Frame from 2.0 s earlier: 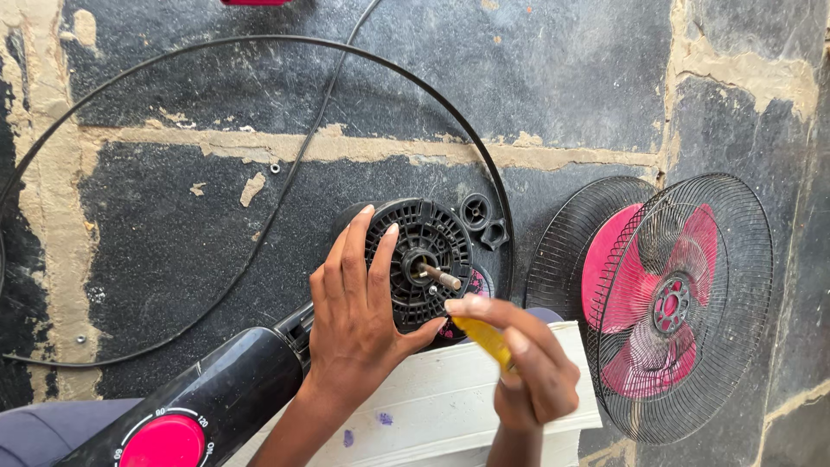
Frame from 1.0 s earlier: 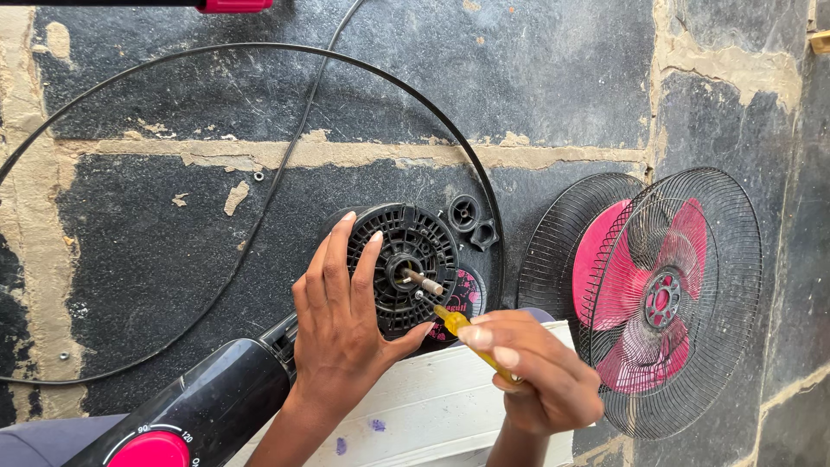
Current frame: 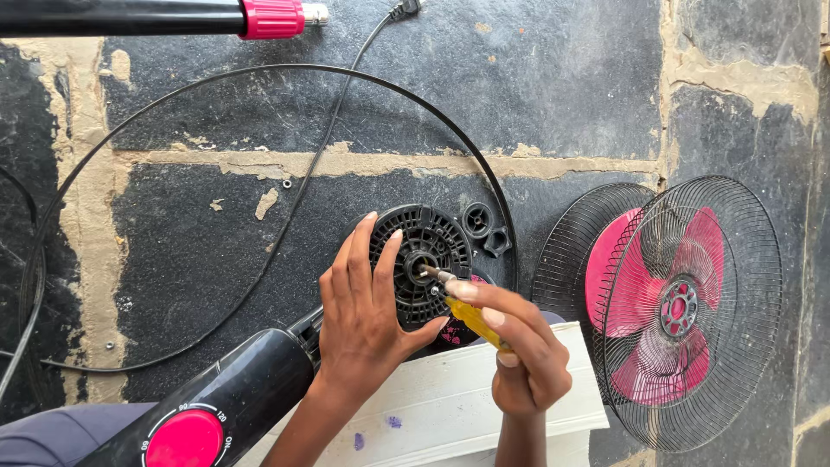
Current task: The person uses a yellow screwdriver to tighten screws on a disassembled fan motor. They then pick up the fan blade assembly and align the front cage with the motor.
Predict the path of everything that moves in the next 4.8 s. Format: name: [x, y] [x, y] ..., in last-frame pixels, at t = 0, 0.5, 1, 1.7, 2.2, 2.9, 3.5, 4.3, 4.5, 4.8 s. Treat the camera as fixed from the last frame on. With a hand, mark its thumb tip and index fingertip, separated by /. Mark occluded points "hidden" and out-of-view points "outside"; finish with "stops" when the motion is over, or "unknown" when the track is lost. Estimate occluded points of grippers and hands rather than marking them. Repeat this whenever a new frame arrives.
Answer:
yellow-handled screwdriver: [475, 319] [487, 315] [480, 333] [475, 336] [476, 350] [467, 335] [485, 319] [488, 313] [485, 321] [500, 317]
left hand: [447, 322]/[393, 236] [442, 326]/[392, 237] [441, 321]/[395, 238] [438, 319]/[391, 235] [442, 320]/[391, 231] [432, 315]/[392, 231] [449, 328]/[400, 244] [474, 312]/[471, 305] [469, 309]/[463, 303] [483, 325]/[485, 300]
right hand: [506, 349]/[494, 314] [495, 327]/[520, 307] [471, 350]/[492, 320] [462, 339]/[477, 322] [475, 371]/[465, 319] [462, 334]/[466, 309] [470, 312]/[483, 294] [502, 321]/[503, 295] [499, 334]/[499, 323] [488, 325]/[516, 307]

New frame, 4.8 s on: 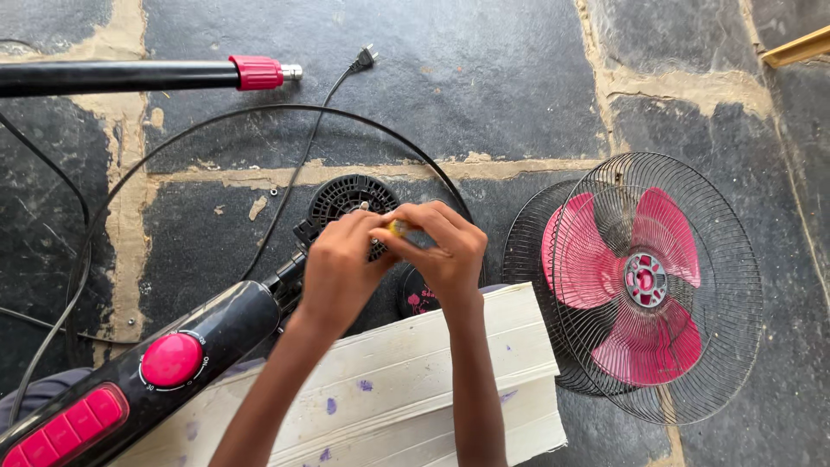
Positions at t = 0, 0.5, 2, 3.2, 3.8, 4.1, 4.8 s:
yellow-handled screwdriver: [396, 228] [390, 218] hidden [371, 220] [378, 210] hidden hidden
left hand: [395, 248]/[385, 220] [391, 232]/[381, 216] [381, 233]/[369, 215] [384, 227]/[372, 207] [387, 228]/[370, 213] [374, 232]/[364, 221] [379, 244]/[366, 237]
right hand: [379, 226]/[396, 208] [377, 221]/[387, 202] [369, 236]/[355, 214] [380, 219]/[361, 196] [394, 169]/[353, 193] [360, 197]/[384, 231] [386, 203]/[385, 243]

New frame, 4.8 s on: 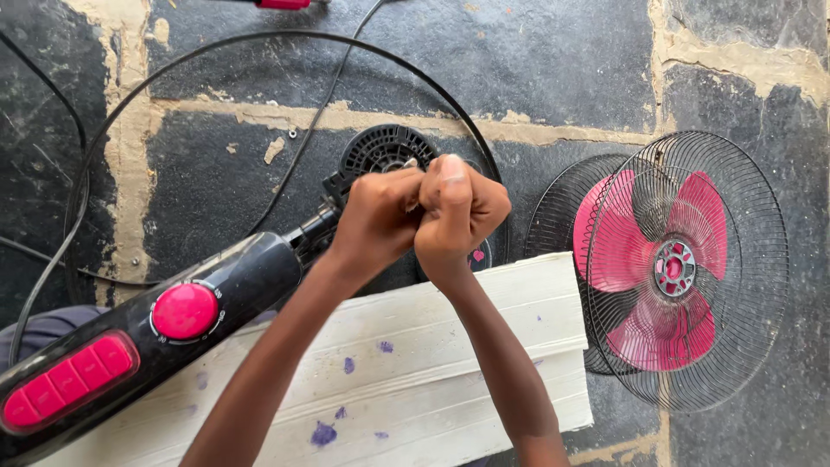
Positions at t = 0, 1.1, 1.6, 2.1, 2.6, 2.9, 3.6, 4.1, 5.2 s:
yellow-handled screwdriver: hidden [320, 209] [392, 302] [400, 313] [397, 308] [402, 319] [316, 176] stops
left hand: [429, 212]/[417, 203] [316, 225]/[305, 226] [400, 317]/[372, 305] [403, 324]/[378, 313] [398, 320]/[378, 311] [403, 328]/[382, 318] [325, 187]/[306, 198] [328, 186]/[308, 199] [329, 187]/[314, 196]
right hand: [457, 167]/[446, 213] [450, 190]/[449, 181] [458, 176]/[455, 175] [458, 170]/[472, 165] [458, 181]/[473, 170] [470, 172]/[472, 164] [369, 214]/[359, 204] [371, 201]/[363, 193] [363, 211]/[363, 203]

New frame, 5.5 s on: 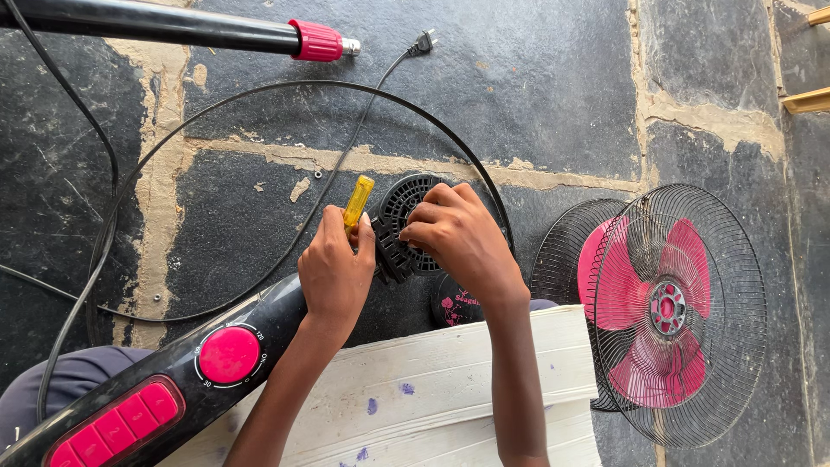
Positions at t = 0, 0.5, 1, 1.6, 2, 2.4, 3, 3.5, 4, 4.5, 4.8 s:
yellow-handled screwdriver: [355, 206] [358, 206] [358, 205] [360, 207] [360, 206] [360, 207] [423, 243] [425, 235] [421, 234] stops
left hand: [366, 221]/[352, 229] [367, 220]/[352, 229] [367, 220]/[354, 228] [369, 221]/[353, 230] [369, 221]/[355, 231] [370, 220]/[356, 230] [424, 264]/[426, 222] [422, 243]/[421, 226] [420, 242]/[416, 226] stops
right hand: [404, 246]/[404, 237] [405, 244]/[403, 235] [405, 246]/[403, 235] [414, 242]/[404, 233] [417, 239]/[407, 235] [404, 242]/[412, 235] [436, 236]/[440, 207] [435, 237]/[427, 196] [422, 243]/[421, 200] stops

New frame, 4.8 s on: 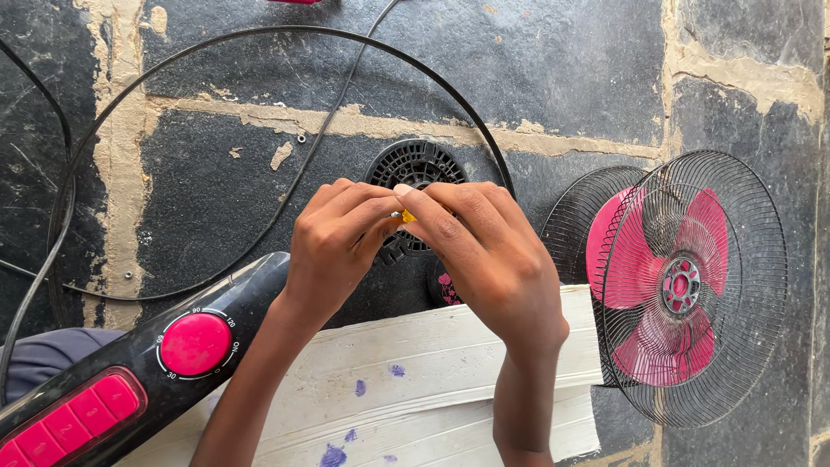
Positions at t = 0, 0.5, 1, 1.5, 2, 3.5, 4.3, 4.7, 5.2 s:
yellow-handled screwdriver: [407, 217] [408, 219] [408, 231] [411, 231] [413, 231] [412, 223] [405, 228] [420, 235] [423, 211]
left hand: [408, 219]/[401, 204] [408, 222]/[405, 204] [403, 221]/[401, 211] [397, 221]/[409, 207] [395, 225]/[411, 205] [399, 224]/[399, 197] [387, 225]/[398, 212] [400, 229]/[418, 197] [391, 227]/[414, 193]
right hand: [407, 229]/[410, 182] [420, 229]/[407, 188] [403, 249]/[397, 206] [420, 233]/[414, 214] [418, 235]/[418, 212] [394, 234]/[404, 204] [403, 264]/[400, 224] [388, 250]/[437, 231] [405, 223]/[432, 203]

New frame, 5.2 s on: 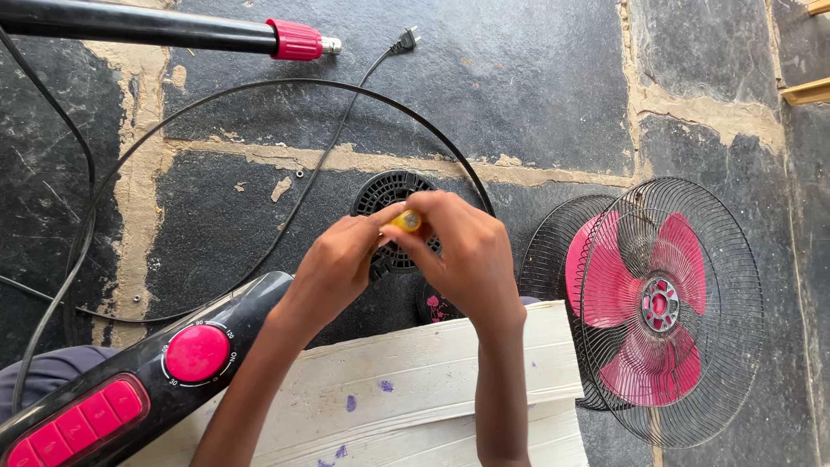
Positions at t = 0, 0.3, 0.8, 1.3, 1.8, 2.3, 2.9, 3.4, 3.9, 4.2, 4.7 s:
yellow-handled screwdriver: [406, 222] [411, 231] [400, 230] [405, 220] [397, 216] [398, 215] [388, 226] [385, 230] [385, 224] [392, 222] [398, 213]
left hand: [381, 242]/[400, 210] [389, 237]/[391, 225] [389, 235]/[389, 217] [384, 226]/[390, 209] [379, 228]/[385, 220] [385, 233]/[385, 222] [382, 229]/[377, 225] [379, 237]/[380, 220] [377, 238]/[383, 214] [380, 238]/[385, 219] [379, 238]/[385, 225]
right hand: [388, 227]/[410, 209] [383, 221]/[421, 224] [389, 234]/[403, 224] [376, 218]/[406, 209] [379, 219]/[384, 203] [374, 215]/[383, 202] [388, 225]/[374, 210] [384, 229]/[377, 209] [375, 228]/[380, 205] [375, 230]/[389, 200] [377, 217]/[396, 199]

